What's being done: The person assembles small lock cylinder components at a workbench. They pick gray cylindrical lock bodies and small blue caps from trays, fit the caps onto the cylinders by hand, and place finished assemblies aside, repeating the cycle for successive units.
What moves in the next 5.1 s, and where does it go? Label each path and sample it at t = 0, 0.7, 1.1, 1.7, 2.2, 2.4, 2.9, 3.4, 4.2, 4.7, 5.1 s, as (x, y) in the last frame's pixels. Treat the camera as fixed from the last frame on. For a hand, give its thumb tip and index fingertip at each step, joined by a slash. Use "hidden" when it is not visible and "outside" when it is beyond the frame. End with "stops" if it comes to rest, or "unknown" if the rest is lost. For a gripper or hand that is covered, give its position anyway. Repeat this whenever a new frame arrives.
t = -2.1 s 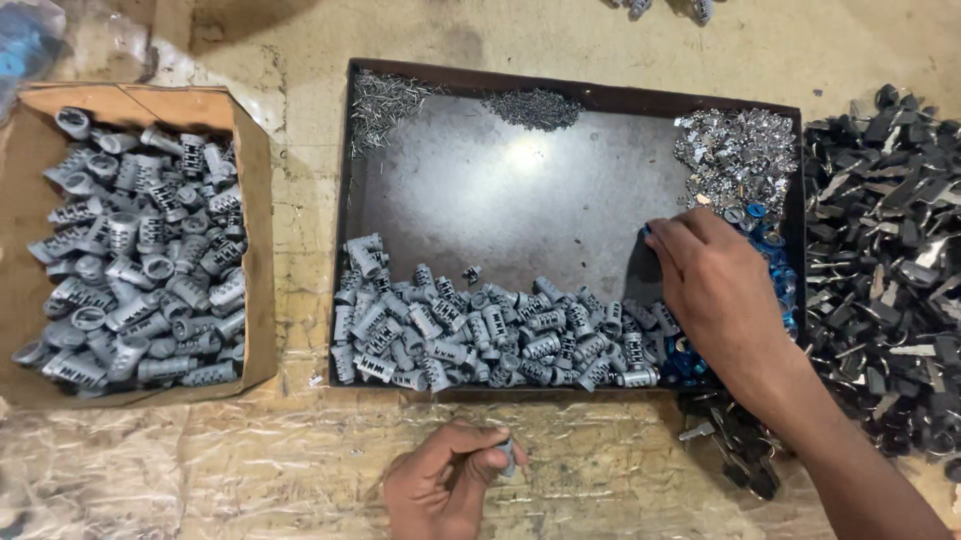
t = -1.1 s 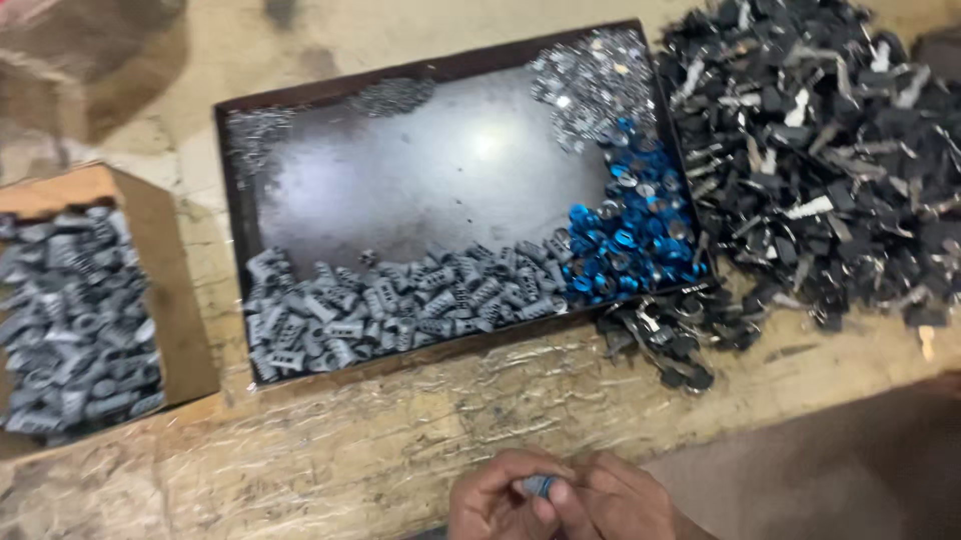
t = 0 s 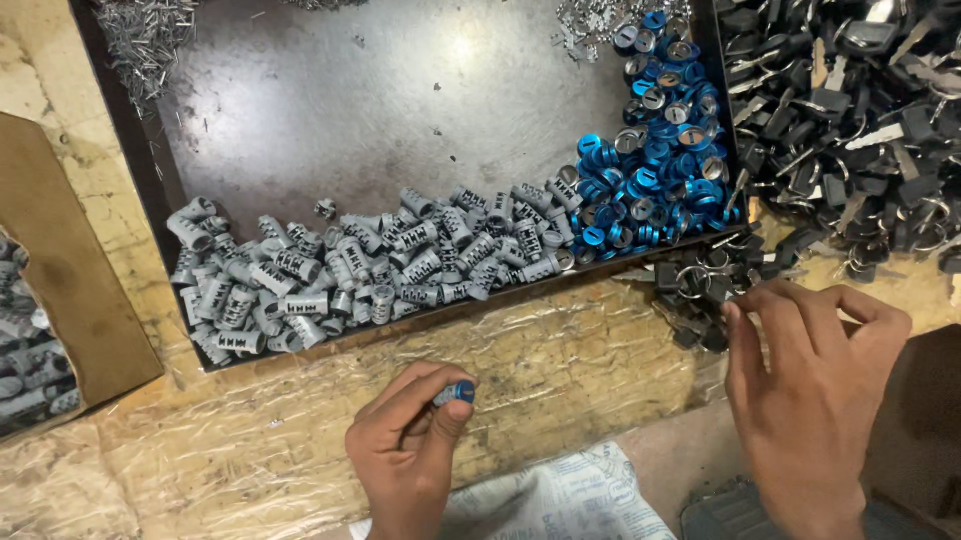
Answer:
gray lock cylinder: (447, 395) (473, 423) (461, 431) (517, 336) (495, 346) (480, 346) (465, 348) (447, 350) stops
blue lock cap: (466, 391) (497, 415) (477, 424) (532, 331) (511, 344) (495, 346) (481, 349) (464, 351) stops
pair of black keys on a ring: (742, 300) (590, 351) (528, 377) (549, 318) (530, 330) (516, 331) (483, 330) stops
small metal shutter plate: hidden hidden hidden hidden (570, 27) (587, 37) (509, 358) hidden hidden hidden (469, 366)
left hand: (469, 396)/(465, 380) (488, 426)/(509, 392) (486, 430)/(484, 410) (531, 351)/(528, 321) (504, 350)/(494, 331) (468, 346)/(473, 343) (483, 371)/(499, 367) (443, 349)/(450, 352) (495, 367)/(491, 363) (430, 353)/(435, 360) (455, 373)/(471, 368)
right hand: (736, 313)/(749, 302) (624, 335)/(617, 324) (542, 399)/(553, 395) (590, 230)/(595, 242) (579, 53)/(583, 37) (590, 16)/(586, 28) (572, 352)/(520, 339) outside outside (523, 249)/(526, 245) (529, 342)/(525, 342)

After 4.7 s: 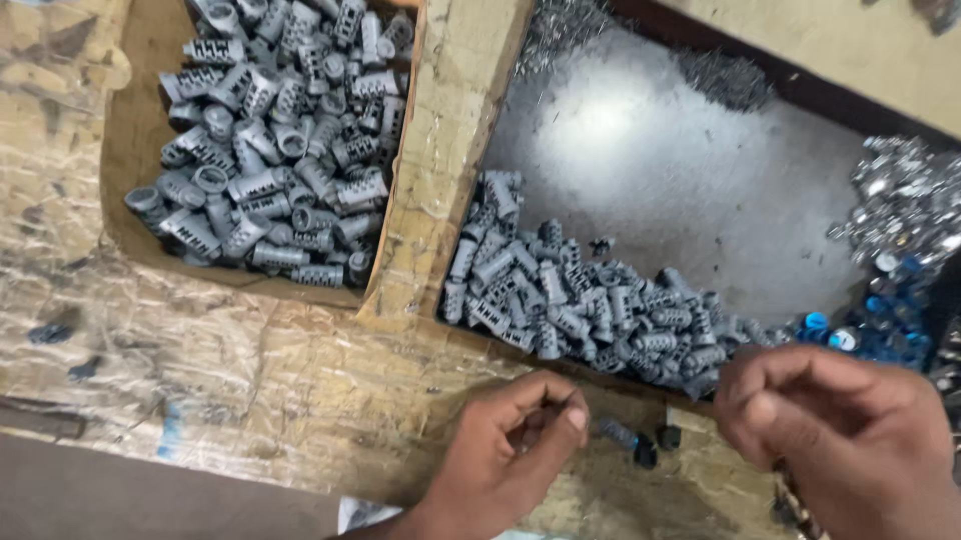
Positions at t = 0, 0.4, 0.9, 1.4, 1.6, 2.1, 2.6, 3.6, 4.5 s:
small metal shutter plate: hidden (636, 461) (639, 479) hidden hidden hidden hidden (710, 494) (624, 451)
left hand: (585, 418)/(585, 426) (625, 461)/(629, 460) (631, 479)/(627, 479) (556, 409)/(547, 407) (554, 411)/(546, 408) (570, 414)/(564, 413) (554, 386)/(546, 386) (692, 487)/(705, 488) (624, 464)/(630, 470)
right hand: (734, 392)/(730, 387) (656, 454)/(642, 448) (648, 467)/(639, 452) (744, 164)/(738, 148) (669, 76)/(664, 53) (677, 106)/(657, 89) (652, 102)/(651, 94) (684, 494)/(691, 505) (648, 492)/(641, 453)

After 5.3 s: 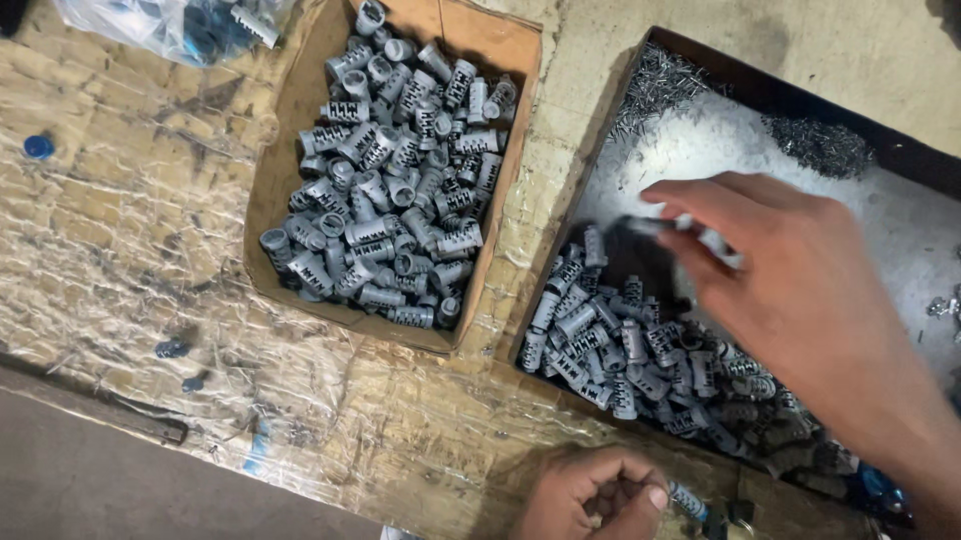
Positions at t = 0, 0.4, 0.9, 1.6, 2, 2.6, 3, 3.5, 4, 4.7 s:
gray lock cylinder: (649, 226) (732, 506) outside outside outside outside outside outside outside (638, 512)
left hand: (661, 494)/(660, 499) (687, 499)/(701, 520) outside outside outside outside outside outside outside (634, 505)/(634, 496)
right hand: (675, 240)/(652, 202) (733, 513)/(729, 467) outside/(743, 511) outside outside/(742, 539) outside/(714, 537) outside outside (651, 538)/(635, 537) (869, 383)/(887, 374)

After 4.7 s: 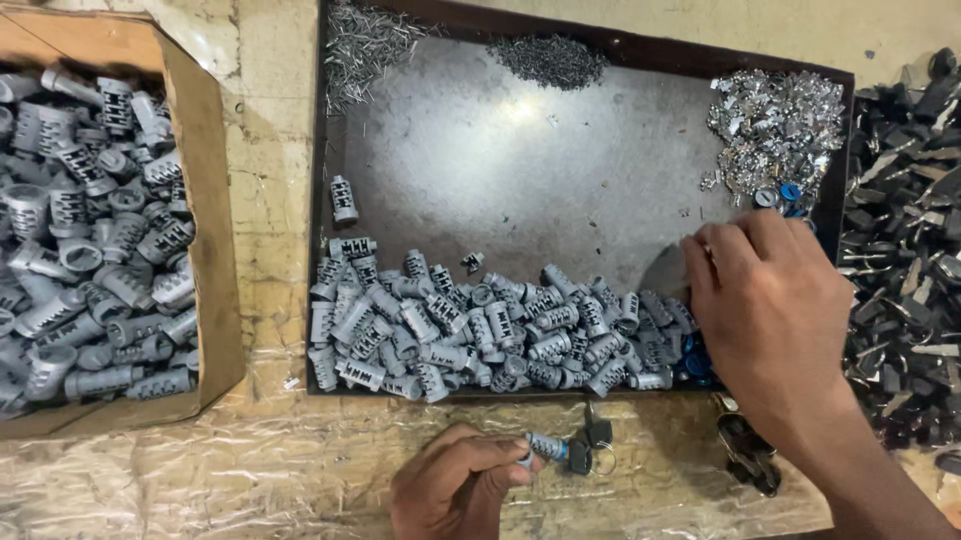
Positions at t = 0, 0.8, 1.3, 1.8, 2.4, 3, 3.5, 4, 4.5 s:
gray lock cylinder: (544, 445) (544, 445) (544, 445) (544, 445) outside hidden hidden hidden hidden
blue lock cap: (563, 451) (563, 451) (563, 451) (563, 451) outside hidden hidden hidden hidden
pair of black keys on a ring: (590, 444) (590, 444) (590, 444) (590, 444) (571, 518) outside hidden hidden hidden
gray lock cylinder: (524, 459) (575, 483) outside (573, 534) (448, 481) (470, 529) hidden hidden hidden
blue lock cap: hidden (601, 457) (593, 539) (588, 514) (463, 483) (483, 531) (539, 505) hidden hidden
left hand: (519, 454)/(515, 447) (550, 478)/(558, 478) outside outside/(611, 526) (479, 483)/(472, 461) outside/(483, 530) (533, 517)/(537, 486) (504, 433)/(511, 435) (533, 435)/(532, 442)
right hand: (675, 262)/(686, 249) (614, 476)/(608, 454) (596, 539)/(603, 525) (563, 516)/(582, 505) (565, 502)/(546, 501) outside (565, 497)/(561, 502) (780, 125)/(769, 96) (669, 269)/(674, 260)

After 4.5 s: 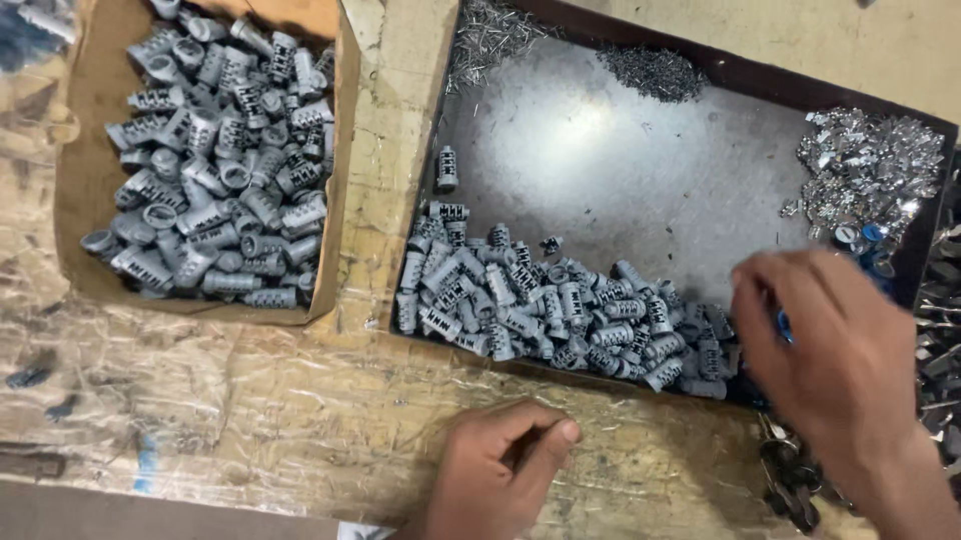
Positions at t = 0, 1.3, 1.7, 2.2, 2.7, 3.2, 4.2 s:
small metal shutter plate: hidden hidden hidden (618, 469) hidden hidden (598, 441)
left hand: (575, 429)/(571, 437) (573, 435)/(575, 443) (610, 469)/(610, 473) (608, 459)/(598, 466) (574, 433)/(571, 437) (582, 430)/(574, 435) (576, 434)/(589, 435)
right hand: (740, 292)/(747, 283) (677, 361)/(662, 365) (639, 466)/(629, 452) (628, 446)/(610, 440) (756, 309)/(763, 290) (517, 119)/(518, 111) (597, 440)/(603, 448)

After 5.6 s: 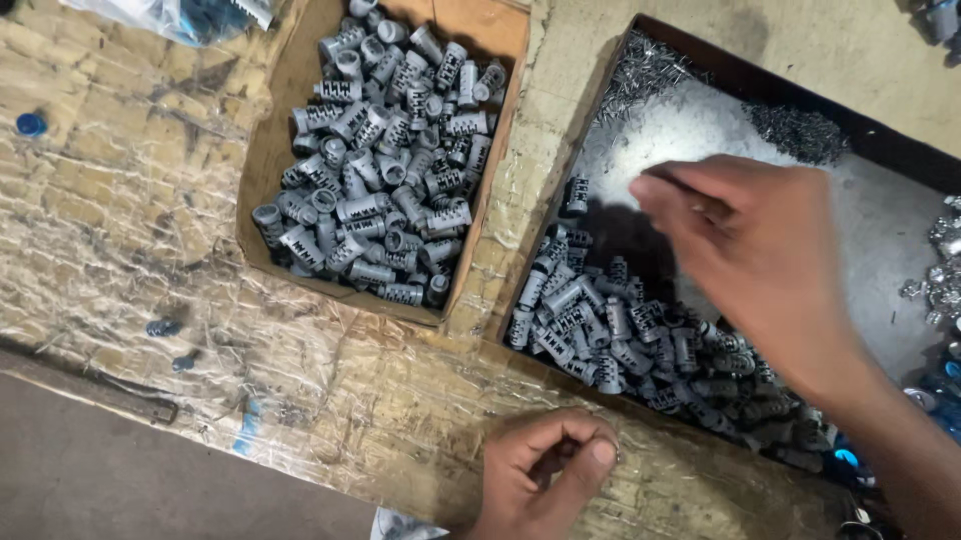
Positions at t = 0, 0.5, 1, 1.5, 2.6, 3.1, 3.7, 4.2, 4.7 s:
gray lock cylinder: (575, 197) (764, 328) (704, 526) (694, 521) (620, 491) (624, 497) (614, 483) outside hidden
left hand: (603, 447)/(603, 459) (616, 456)/(620, 472) (709, 525)/(709, 537) (700, 536)/outside (629, 494)/(623, 481) (636, 499)/(631, 488) (625, 476)/(619, 463) outside outside
right hand: (636, 195)/(637, 197) (726, 319)/(738, 282) outside/(722, 509) (694, 538)/(719, 506) (865, 373)/(861, 360) (867, 353)/(871, 339) (853, 314)/(857, 316) outside outside

